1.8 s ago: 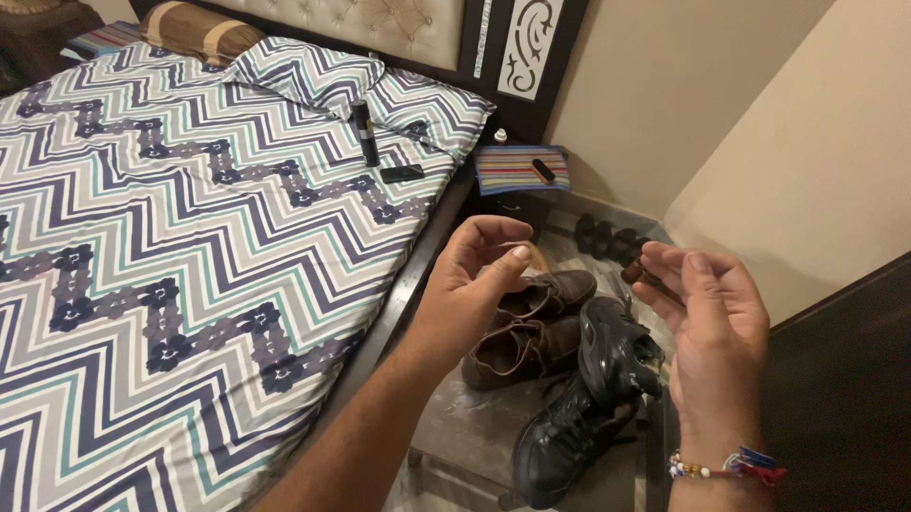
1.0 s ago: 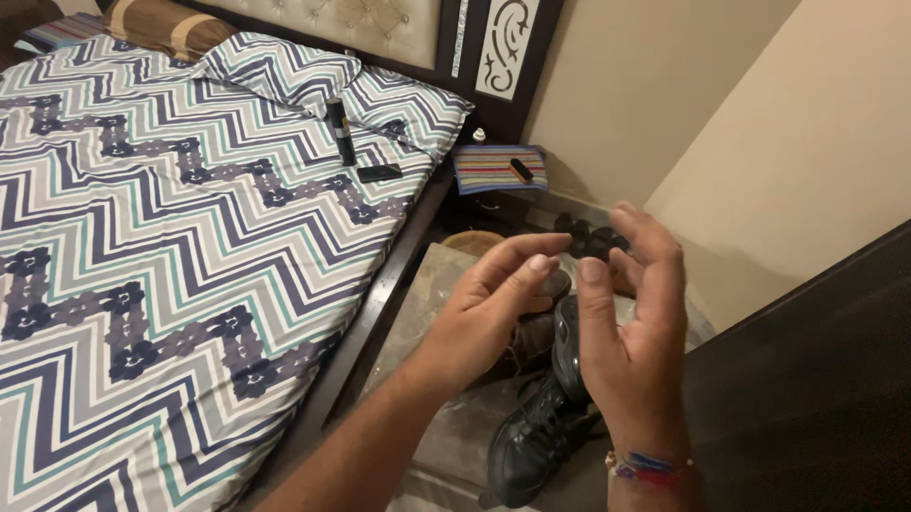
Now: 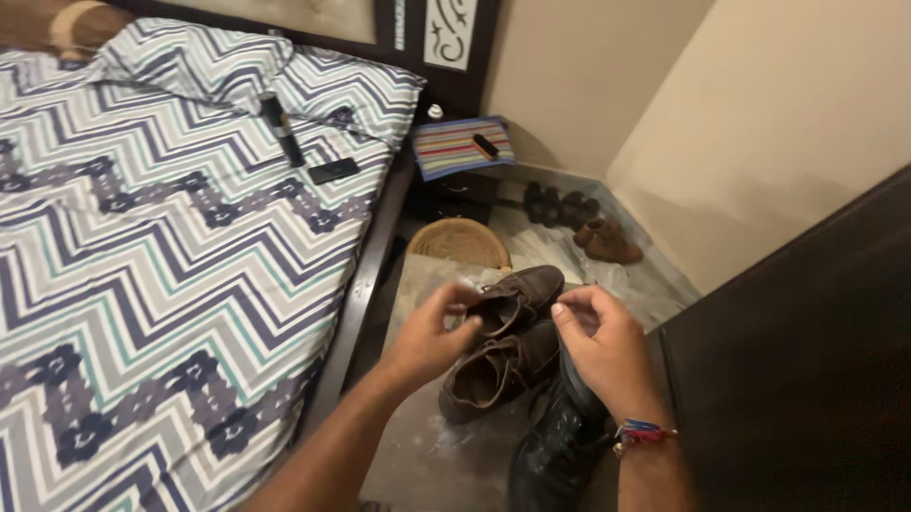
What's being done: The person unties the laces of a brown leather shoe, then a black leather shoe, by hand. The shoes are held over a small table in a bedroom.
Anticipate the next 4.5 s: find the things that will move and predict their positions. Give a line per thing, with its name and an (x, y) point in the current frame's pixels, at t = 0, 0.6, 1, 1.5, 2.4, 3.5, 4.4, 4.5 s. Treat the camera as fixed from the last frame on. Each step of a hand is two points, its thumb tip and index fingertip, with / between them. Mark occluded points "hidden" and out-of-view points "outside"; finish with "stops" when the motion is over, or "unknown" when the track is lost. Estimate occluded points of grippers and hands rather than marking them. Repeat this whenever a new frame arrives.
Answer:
brown leather shoe: (515, 297) (481, 273) (443, 273) (494, 304) (540, 283) (518, 290) (522, 298) (526, 297)
black leather shoe: (576, 377) (552, 303) (560, 301) (591, 351) stops
left hand: (480, 320)/(479, 299) (432, 323)/(443, 315) (426, 323)/(430, 307) (430, 369)/(445, 361) (494, 324)/(504, 321) (473, 328)/(490, 321) (484, 328)/(500, 319) (482, 326)/(497, 320)
right hand: (557, 307)/(560, 300) (553, 279)/(593, 260) (541, 333)/(576, 305) (486, 338)/(545, 313) (528, 341)/(564, 295) (505, 353)/(512, 341) (500, 354)/(525, 373) (505, 343)/(515, 366)

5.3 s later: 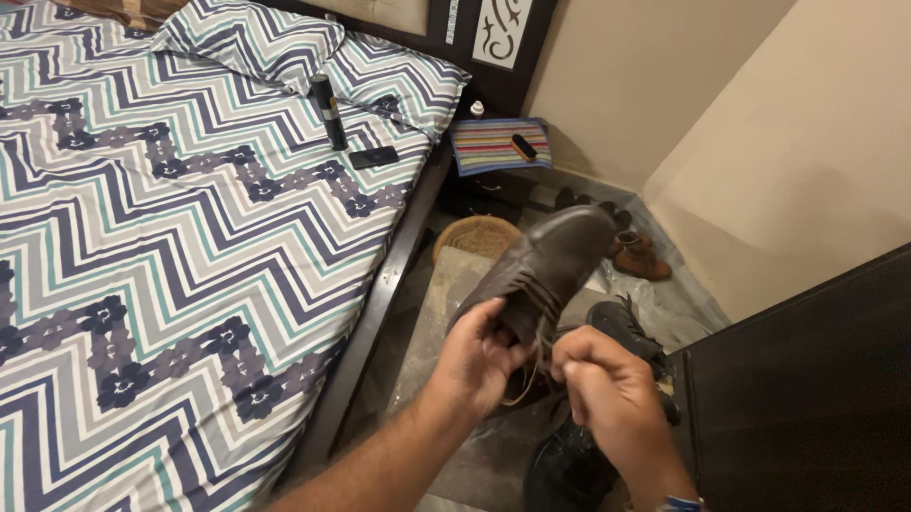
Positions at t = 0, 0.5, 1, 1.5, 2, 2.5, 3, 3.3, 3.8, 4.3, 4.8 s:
brown leather shoe: (538, 280) (532, 301) (534, 299) (536, 297) (540, 307) (536, 373) (536, 409) (529, 398) (512, 401) (508, 379) (511, 393)
left hand: (495, 300)/(513, 294) (484, 322)/(509, 315) (493, 319)/(518, 318) (499, 321)/(517, 321) (526, 347)/(551, 347) (552, 365)/(562, 319) (535, 363)/(525, 360) (526, 354)/(522, 351) (513, 340)/(508, 338) (497, 324)/(494, 323) (513, 328)/(506, 326)
right hand: (572, 367)/(559, 372) (578, 338)/(586, 298) (551, 363)/(555, 371) (538, 369)/(562, 336) (572, 369)/(601, 332) (568, 365)/(576, 322) (568, 357)/(594, 333) (536, 365)/(547, 364) (533, 382)/(537, 384) (583, 349)/(578, 338) (530, 361)/(544, 343)

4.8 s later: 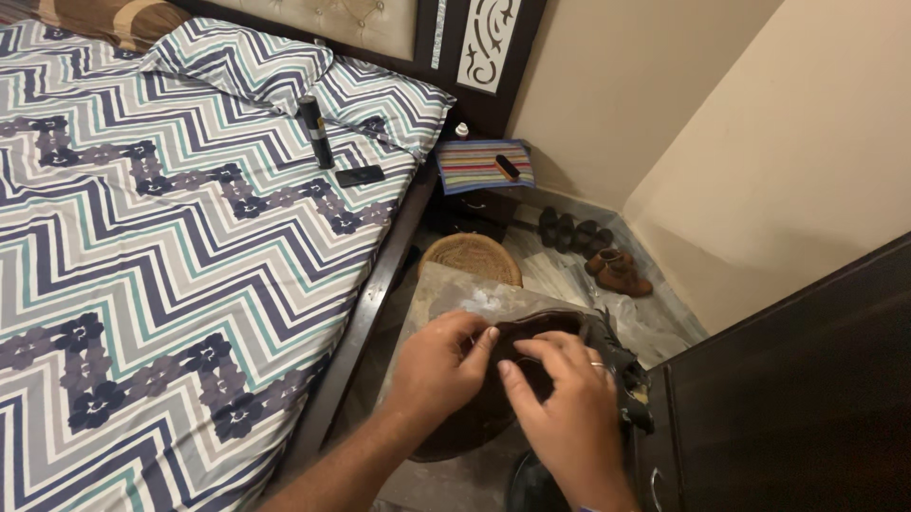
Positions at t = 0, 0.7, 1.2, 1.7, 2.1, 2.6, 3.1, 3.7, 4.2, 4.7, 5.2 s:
brown leather shoe: (491, 395) (502, 396) (495, 397) (487, 423) (495, 438) (501, 442) (504, 434) (492, 417) (488, 427) (488, 429) (490, 442)
left hand: (493, 332)/(487, 330) (501, 348)/(494, 349) (496, 344)/(491, 340) (490, 356)/(487, 337) (482, 419)/(497, 401) (500, 420)/(498, 416) (503, 420)/(496, 420) (505, 389)/(515, 381) (513, 384)/(503, 385) (512, 395)/(505, 388) (483, 434)/(496, 385)
right hand: (509, 364)/(523, 346) (572, 316)/(562, 357) (502, 381)/(514, 353) (517, 393)/(529, 369) (519, 404)/(533, 381) (519, 373)/(522, 361) (525, 367)/(537, 357) (517, 383)/(505, 369) (516, 387)/(514, 385) (537, 381)/(531, 388) (509, 423)/(516, 444)

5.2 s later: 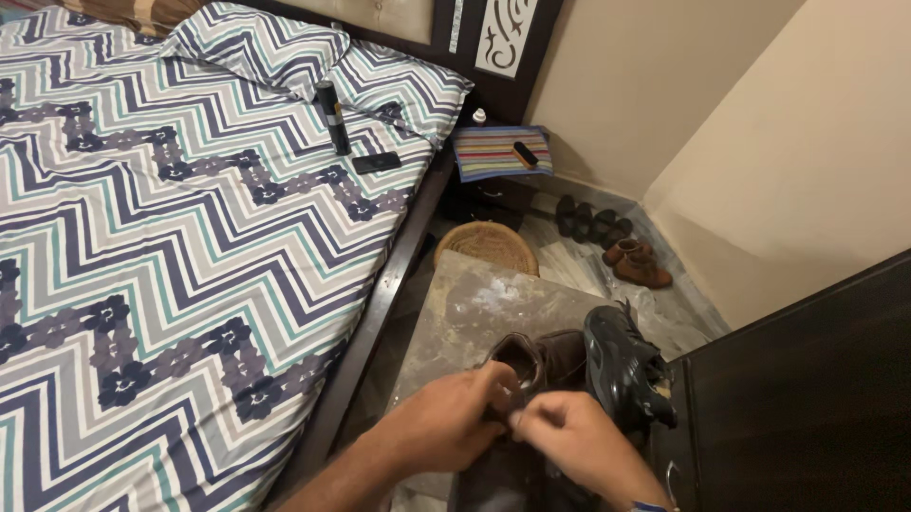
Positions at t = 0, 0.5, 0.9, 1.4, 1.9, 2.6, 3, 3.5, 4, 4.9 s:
brown leather shoe: (503, 441) (512, 429) (504, 436) (492, 419) (479, 423) (457, 411) (439, 376) (448, 389) (449, 355) (437, 352)
left hand: (496, 433)/(510, 384) (487, 439)/(504, 399) (481, 438)/(489, 393) (460, 435)/(474, 398) (449, 424)/(465, 407) (428, 402)/(430, 387) (451, 387)/(448, 381) (410, 416)/(391, 405) (414, 397)/(421, 398) (400, 393)/(422, 390)
right hand: (522, 422)/(529, 443) (539, 429)/(538, 453) (566, 425)/(589, 449) (622, 413)/(620, 438) (599, 416)/(618, 454) (498, 394)/(504, 371) (447, 419)/(458, 358) (443, 440)/(438, 431) (451, 425)/(445, 417) (421, 406)/(430, 389)

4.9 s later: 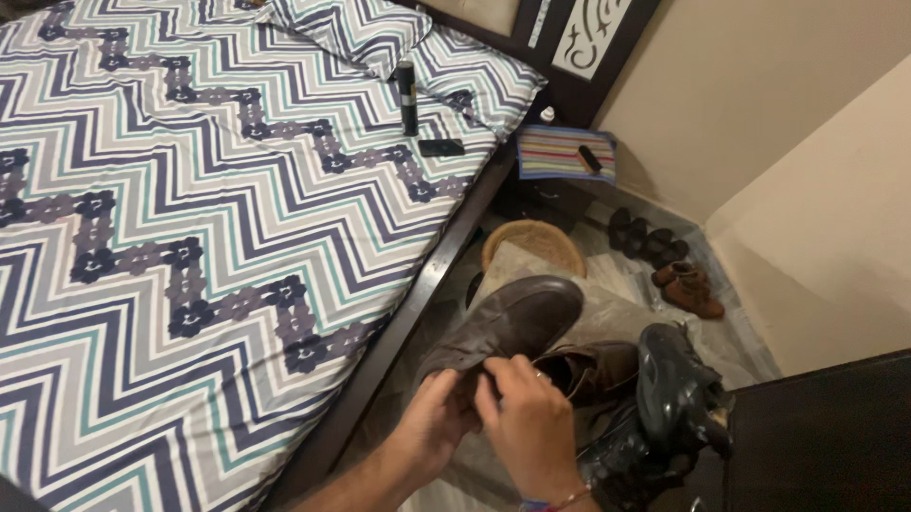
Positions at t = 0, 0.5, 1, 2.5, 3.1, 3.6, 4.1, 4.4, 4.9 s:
brown leather shoe: (498, 334) (501, 330) (502, 338) (486, 307) (506, 321) (520, 312) (518, 318) (493, 312) (419, 268)
left hand: (454, 368)/(475, 369) (451, 360)/(475, 362) (457, 374)/(475, 372) (448, 304)/(461, 290) (452, 337)/(473, 322) (462, 340)/(489, 322) (487, 336)/(503, 326) (464, 323)/(478, 308) (402, 272)/(411, 263)
right hand: (480, 382)/(489, 368) (492, 394)/(511, 405) (479, 403)/(475, 410) (614, 417)/(589, 430) (576, 331)/(598, 293) (510, 344)/(520, 326) (553, 337)/(544, 349) (589, 321)/(578, 332) (629, 392)/(617, 409)

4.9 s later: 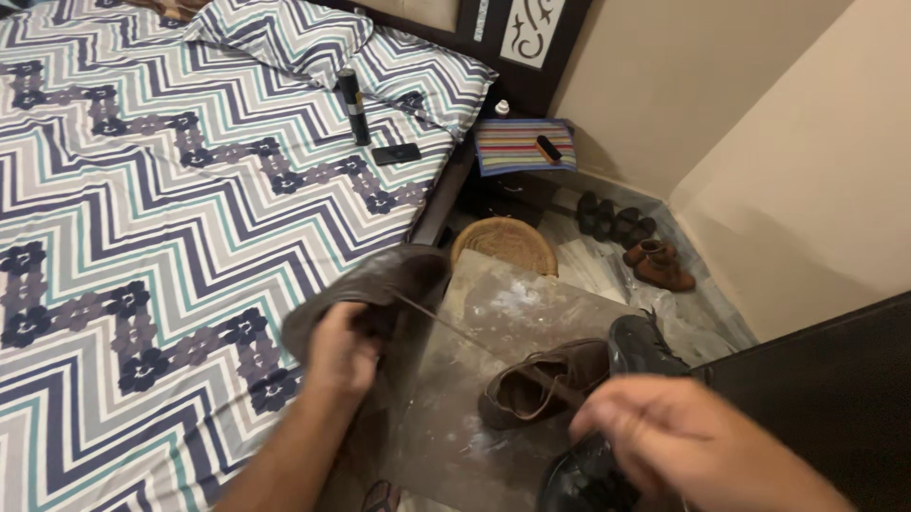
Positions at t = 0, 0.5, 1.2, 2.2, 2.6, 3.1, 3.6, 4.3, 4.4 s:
brown leather shoe: (370, 299) (451, 323) (488, 333) (506, 342) (507, 332) (481, 336) (452, 306) (430, 271) (428, 274)
left hand: (360, 299)/(369, 288) (408, 332)/(429, 318) (447, 349)/(465, 341) (461, 342)/(482, 341) (445, 337)/(465, 334) (454, 348)/(461, 340) (412, 310)/(426, 303) (398, 270)/(406, 263) (399, 273)/(407, 266)
right hand: (599, 411)/(590, 429) (552, 313)/(554, 317) (489, 363)/(499, 342) (495, 374)/(491, 370) (506, 380)/(501, 395) (469, 427)/(465, 439) (471, 480)/(476, 480) (535, 371)/(505, 371) (541, 396)/(521, 400)

